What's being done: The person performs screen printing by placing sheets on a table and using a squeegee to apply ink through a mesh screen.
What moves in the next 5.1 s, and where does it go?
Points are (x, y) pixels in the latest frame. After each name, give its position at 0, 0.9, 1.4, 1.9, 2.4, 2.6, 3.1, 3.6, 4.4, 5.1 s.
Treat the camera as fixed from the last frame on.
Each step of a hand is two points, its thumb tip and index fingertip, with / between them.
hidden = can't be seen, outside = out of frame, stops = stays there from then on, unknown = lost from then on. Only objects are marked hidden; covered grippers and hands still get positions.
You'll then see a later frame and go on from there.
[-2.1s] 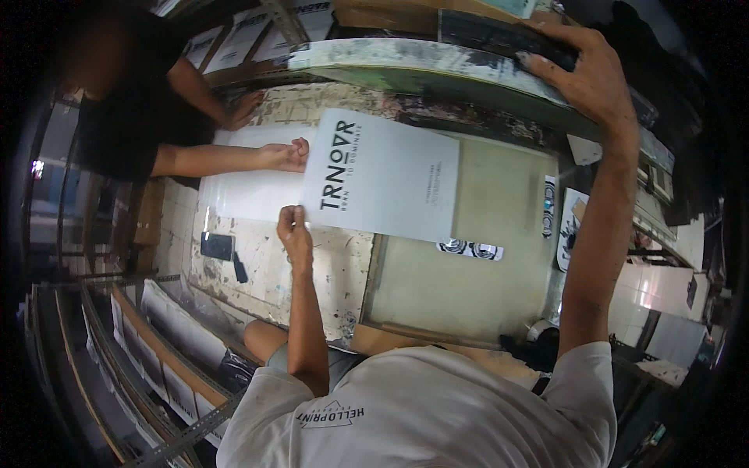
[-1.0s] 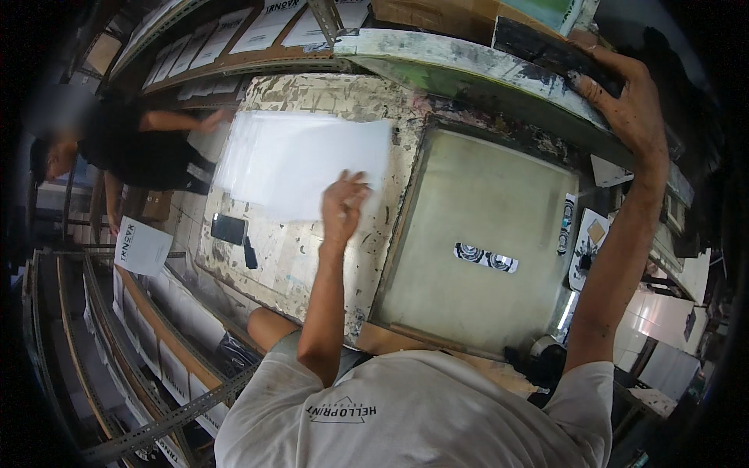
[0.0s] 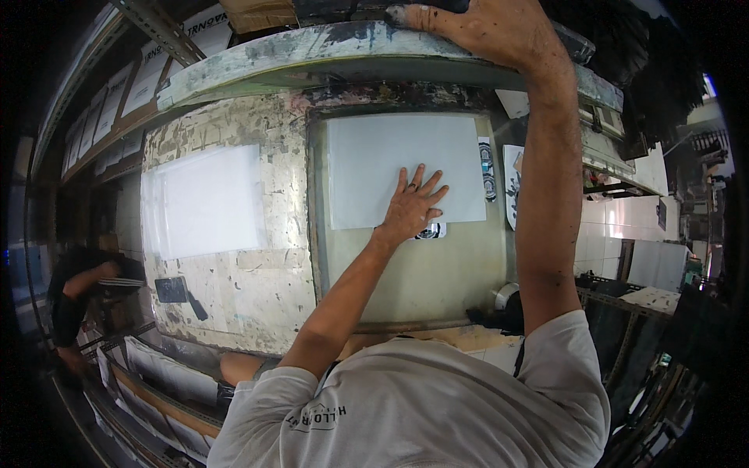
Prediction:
ink-stained screen printing frame: (386, 61) (387, 164) (388, 168) (386, 162) (388, 165) (389, 167) (393, 172) (394, 169) (390, 167) (386, 166)
dark squeegee: (380, 9) (416, 174) (408, 104) (419, 219) (419, 178) (415, 116) (402, 87) stops
white plastic jug: hidden (526, 83) (526, 83) (526, 83) (526, 83) (526, 83) (526, 83) (535, 86) (499, 110) (469, 113)
left hand: (440, 213)/(447, 188) (323, 268)/(274, 245) (330, 267)/(284, 245) (328, 265)/(282, 243) (327, 268)/(286, 248) (328, 270)/(284, 249) (322, 271)/(274, 253) (319, 270)/(271, 253) (319, 270)/(276, 248) (320, 268)/(276, 248)
right hand: (401, 19)/outside (416, 179)/(409, 158) (397, 111)/(392, 97) (420, 231)/(403, 208) (410, 194)/(395, 158) (406, 129)/(393, 96) (422, 84)/(440, 49) (530, 89)/(550, 81) (497, 120)/(476, 94) (467, 118)/(449, 93)

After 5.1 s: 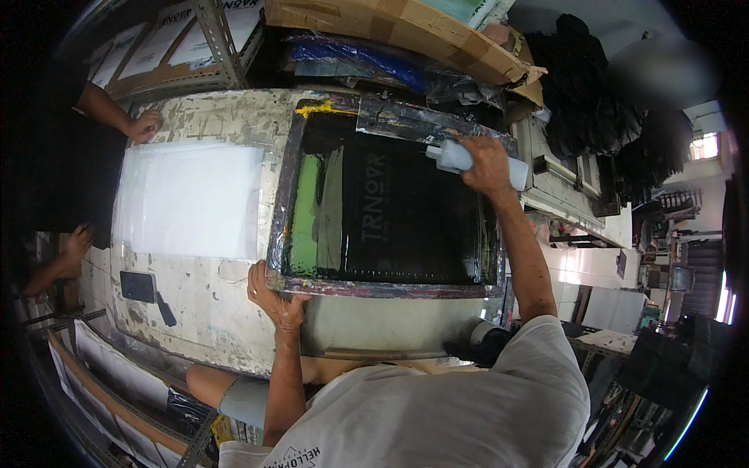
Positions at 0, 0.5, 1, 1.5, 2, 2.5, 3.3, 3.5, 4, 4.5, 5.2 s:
ink-stained screen printing frame: (391, 199) (391, 198) (391, 199) (391, 198) (392, 201) (394, 202) (395, 204) (411, 202) (444, 171) (428, 163) (409, 142)
white plastic jug: (480, 164) (494, 168) (499, 170) (502, 173) (505, 173) (507, 160) (548, 150) stops
white plastic sheet: hidden hidden hidden hidden hidden hidden hidden hidden (443, 239) (427, 238) (234, 284)
left hand: (312, 291)/(263, 261) (312, 290)/(263, 261) (310, 293)/(262, 262) (311, 292)/(262, 261) (310, 292)/(263, 261) (311, 289)/(262, 263) (292, 286)/(251, 266) (277, 273)/(239, 251) (330, 237)/(312, 226) (332, 228)/(327, 229) (155, 254)/(143, 256)
right hand: (471, 166)/(461, 139) (484, 171)/(475, 145) (490, 171)/(482, 147) (493, 175)/(485, 149) (497, 175)/(489, 151) (509, 179)/(519, 150) (505, 184)/(533, 171) (475, 277)/(490, 225) (512, 218)/(523, 175) (521, 216)/(530, 174) (531, 212)/(537, 172)

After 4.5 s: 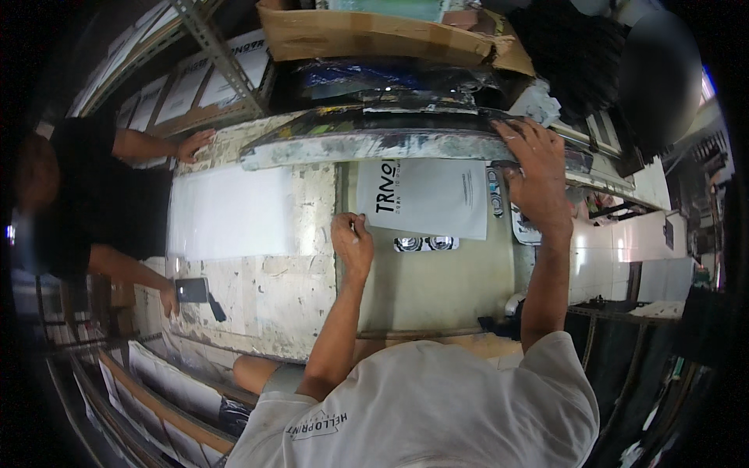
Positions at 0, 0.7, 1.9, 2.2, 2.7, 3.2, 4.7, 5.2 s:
ink-stained screen printing frame: (410, 136) (396, 125) (393, 93) (396, 94) (412, 92) (425, 96) (408, 173) (406, 186)
white plastic sheet: (421, 197) (264, 248) hidden hidden hidden hidden hidden hidden
white plastic sheet: hidden hidden (234, 210) (294, 211) (406, 177) (423, 190) hidden hidden
left hand: (359, 219)/(354, 221) (206, 256)/(195, 258) (283, 236)/(281, 234) (340, 228)/(331, 211) (431, 212)/(434, 187) (449, 231)/(453, 206) (328, 254)/(281, 226) (349, 274)/(306, 255)
right hand: (509, 165)/(498, 122) (519, 160)/(508, 120) (523, 111)/(525, 75) (525, 112)/(527, 78) (510, 110)/(505, 74) (504, 111)/(504, 78) (480, 249)/(478, 210) (425, 121)/(414, 97)

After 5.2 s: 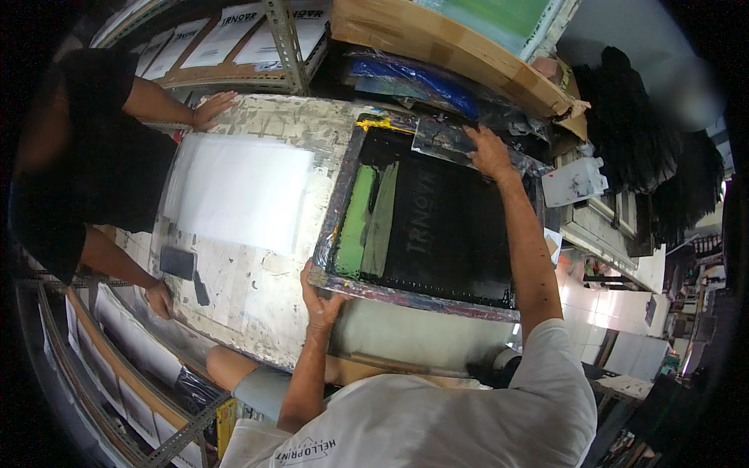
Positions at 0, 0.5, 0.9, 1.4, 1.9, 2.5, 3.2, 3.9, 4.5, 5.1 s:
ink-stained screen printing frame: (435, 216) (436, 215) (437, 215) (436, 216) (434, 215) (436, 214) (435, 220) (433, 217) (434, 219) (456, 217)
dark squeegee: (467, 147) (452, 147) (472, 154) (473, 158) (474, 157) (469, 166) (449, 282) (463, 152) (487, 145) (489, 252)
left hand: (354, 292)/(312, 259) (354, 291)/(314, 259) (354, 292)/(314, 258) (353, 291)/(313, 258) (353, 291)/(313, 258) (349, 289)/(313, 257) (353, 290)/(315, 255) (348, 294)/(312, 262) (342, 292)/(307, 263) (329, 252)/(277, 221)
right hand: (471, 153)/(468, 125) (452, 154)/(446, 136) (477, 162)/(469, 144) (477, 165)/(469, 148) (476, 164)/(469, 147) (470, 173)/(462, 156) (449, 285)/(441, 251) (466, 159)/(464, 131) (490, 148)/(492, 125) (496, 257)/(487, 216)

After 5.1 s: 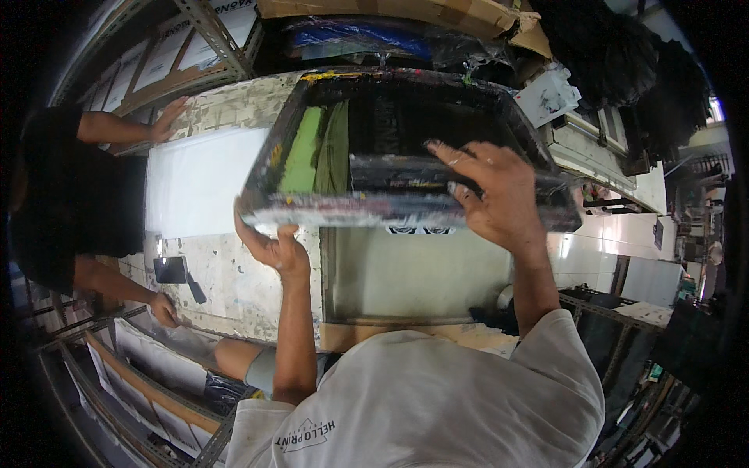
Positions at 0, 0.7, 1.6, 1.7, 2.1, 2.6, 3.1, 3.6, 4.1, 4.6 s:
ink-stained screen printing frame: (407, 152) (433, 74) (377, 56) (379, 57) (383, 51) (382, 52) (389, 53) (427, 56) (422, 61) (403, 157)
dark squeegee: (433, 175) (434, 27) (449, 13) (454, 10) (450, 8) (449, 6) (439, 3) (425, 9) (424, 16) (447, 201)
white plastic sheet: hidden (423, 167) (240, 195) (223, 195) (223, 195) hidden hidden hidden hidden hidden
white plastic sheet: hidden hidden hidden hidden (204, 184) (205, 186) (319, 170) (418, 164) (419, 167) hidden
left hand: (292, 218)/(237, 200) (352, 209)/(346, 208) (182, 256)/(173, 257) (190, 245)/(178, 245) (270, 207)/(263, 201) (248, 204)/(244, 201) (361, 203)/(361, 182) (452, 209)/(461, 191) (451, 213)/(458, 188) (310, 244)/(275, 219)
right hand: (461, 186)/(437, 143) (472, 31)/outside (499, 25)/outside (502, 26)/outside (495, 25)/outside (494, 23)/outside (481, 20)/outside (473, 14)/outside (474, 19)/outside (447, 208)/(441, 177)

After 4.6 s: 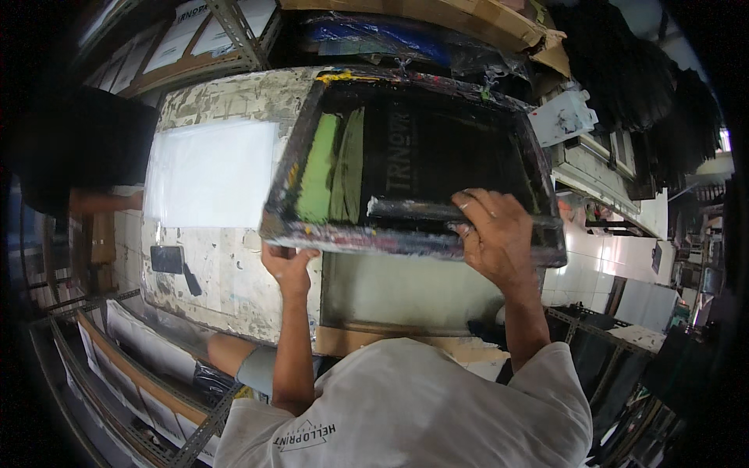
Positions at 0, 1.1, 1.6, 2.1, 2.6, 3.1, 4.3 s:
ink-stained screen printing frame: (417, 166) (411, 169) (410, 169) (409, 169) (413, 172) (423, 154) (395, 62)
dark squeegee: (459, 216) (433, 227) (432, 194) (434, 97) (443, 161) (453, 164) (467, 28)
white plastic sheet: hidden hidden hidden hidden hidden (417, 223) (263, 177)
left hand: (314, 247)/(279, 217) (337, 257)/(293, 228) (336, 262)/(297, 236) (334, 261)/(292, 235) (326, 259)/(290, 236) (291, 201)/(234, 179) (202, 225)/(198, 225)
right hand: (458, 223)/(456, 192) (434, 234)/(423, 207) (423, 208)/(415, 170) (432, 100)/(426, 72) (435, 162)/(419, 142) (450, 199)/(457, 136) (491, 51)/(504, 14)

